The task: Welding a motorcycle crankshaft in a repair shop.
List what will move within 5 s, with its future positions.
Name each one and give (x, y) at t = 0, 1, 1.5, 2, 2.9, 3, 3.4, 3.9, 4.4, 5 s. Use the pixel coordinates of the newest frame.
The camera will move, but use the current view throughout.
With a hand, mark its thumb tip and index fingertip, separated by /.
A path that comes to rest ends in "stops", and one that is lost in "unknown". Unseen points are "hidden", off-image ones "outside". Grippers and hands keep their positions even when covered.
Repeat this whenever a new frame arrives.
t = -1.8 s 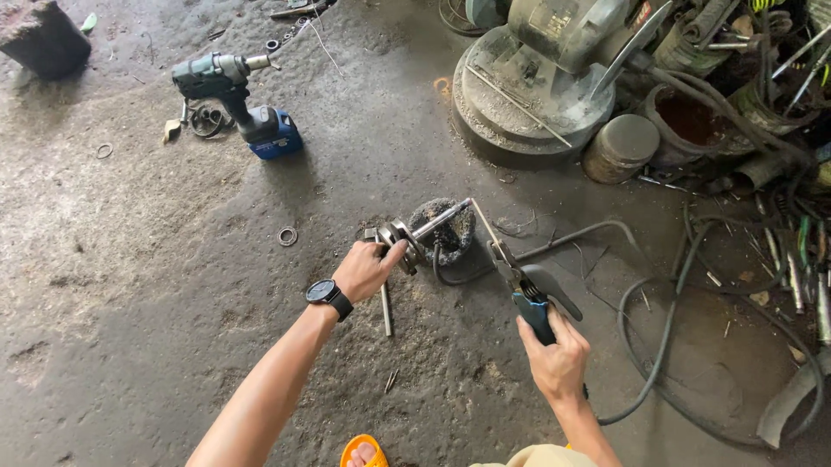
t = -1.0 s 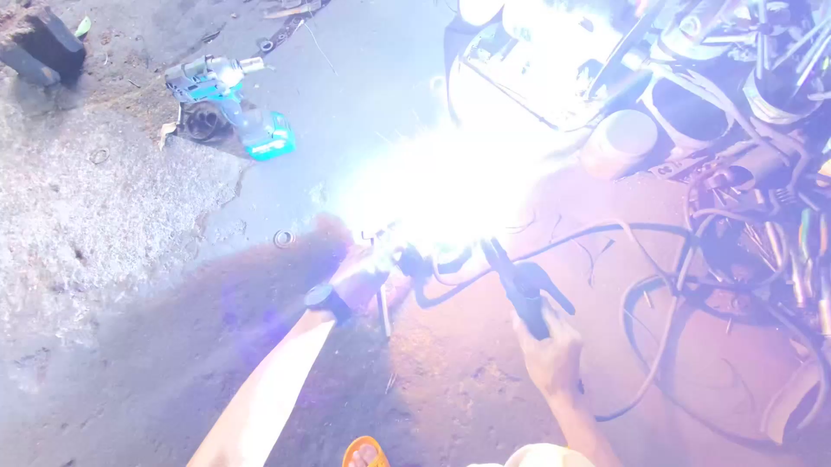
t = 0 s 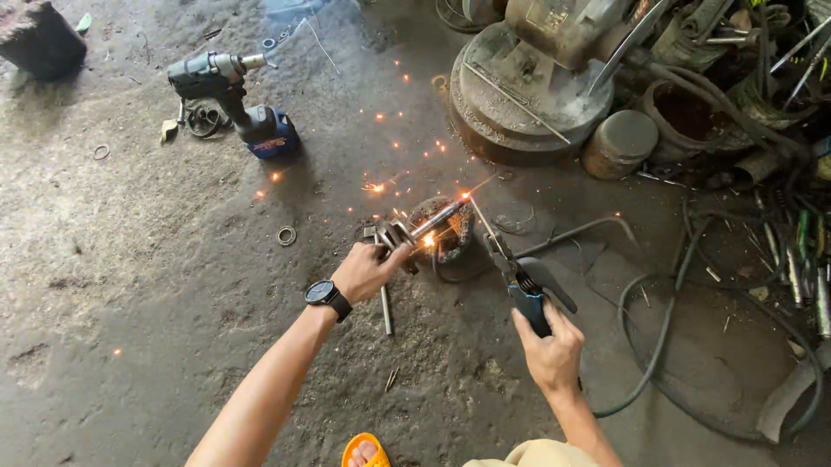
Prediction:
left hand: (407, 252)/(389, 264) (403, 249)/(386, 255) (405, 251)/(391, 266) (397, 240)/(373, 268) (407, 252)/(389, 264) (404, 249)/(387, 265) (396, 238)/(378, 262) (384, 258)/(405, 232) (409, 256)/(394, 262) (397, 238)/(377, 262)

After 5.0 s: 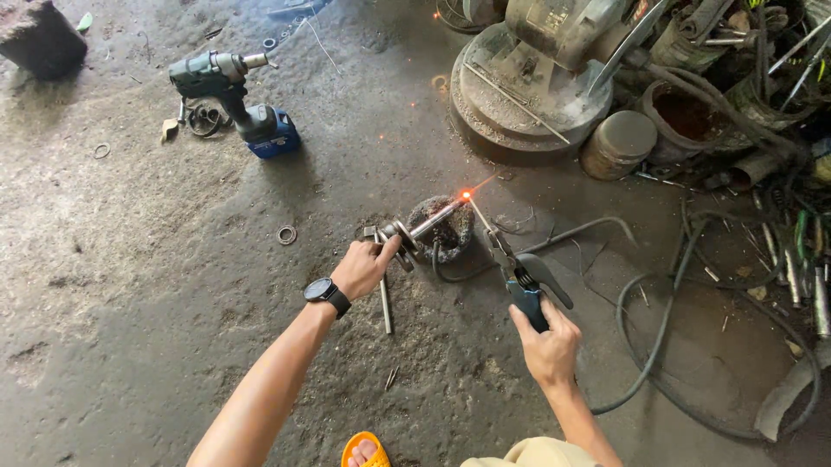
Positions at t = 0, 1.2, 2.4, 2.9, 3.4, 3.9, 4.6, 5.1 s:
steel motorcycle crankshaft: (410, 236) (407, 238) (394, 243) (398, 249) (404, 279) (335, 325) (330, 311) (331, 315)
blue-handled welding electrode holder: (521, 284) (528, 284) (790, 245) (754, 232) stops
L-shaped metal socket wrench: (384, 289) (384, 289) (384, 289) (384, 289) (384, 289) (384, 289) (363, 303) (383, 273)
left hand: (396, 239)/(377, 263) (409, 274)/(389, 249) (403, 277)/(390, 259) (401, 271)/(382, 275) (406, 302)/(402, 313) (329, 339)/(336, 364) (334, 324)/(328, 340) (335, 331)/(324, 349)
right hand: (515, 308)/(528, 296) (519, 306)/(535, 292) (812, 272)/(816, 248) unknown

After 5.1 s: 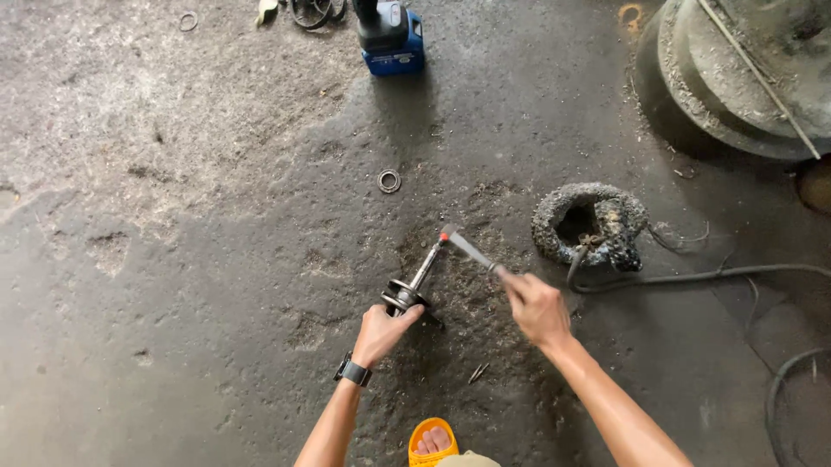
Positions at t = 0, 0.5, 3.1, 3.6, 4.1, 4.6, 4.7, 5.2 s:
steel motorcycle crankshaft: (412, 289) (415, 293) hidden hidden (503, 351) (500, 333) (505, 332) (507, 340)
L-shaped metal socket wrench: (487, 263) (498, 262) hidden (556, 312) (564, 300) (700, 332) (694, 304) (692, 273)
spatter-covered metal grounding ring with cable: (590, 227) (590, 227) (590, 227) (590, 227) (590, 227) (590, 227) (608, 228) (616, 241)
left hand: (416, 310)/(398, 322) (403, 298)/(402, 326) unknown
right hand: (505, 292)/(493, 275) (508, 288)/(502, 273) outside (672, 381)/(667, 378) (598, 331)/(598, 319) (721, 380)/(715, 341) (704, 335)/(693, 306) (716, 291)/(690, 277)

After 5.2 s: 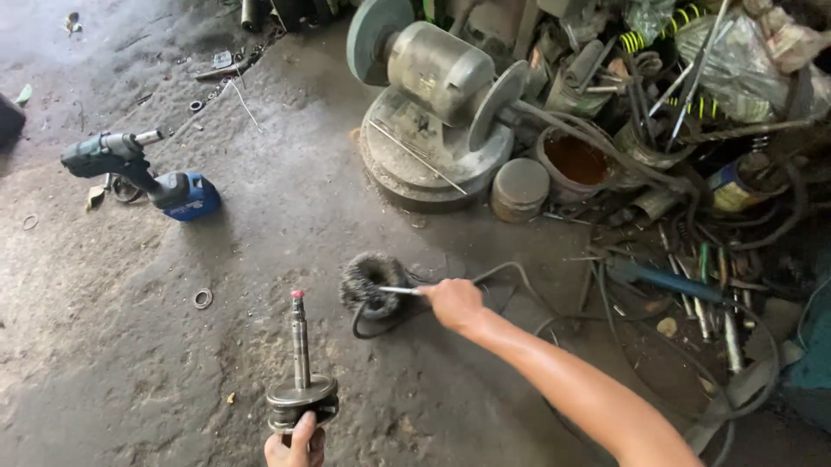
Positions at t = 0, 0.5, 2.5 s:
steel motorcycle crankshaft: (303, 387) (335, 386) (419, 264)
L-shaped metal socket wrench: (409, 291) (565, 297) (408, 136)
spatter-covered metal grounding ring with cable: (374, 284) (514, 268) (519, 240)
left hand: (311, 419)/(315, 414) (338, 408)/(344, 419) (436, 288)/(426, 274)
right hand: (433, 299)/(421, 294) (573, 310)/(563, 296) (501, 220)/(498, 216)

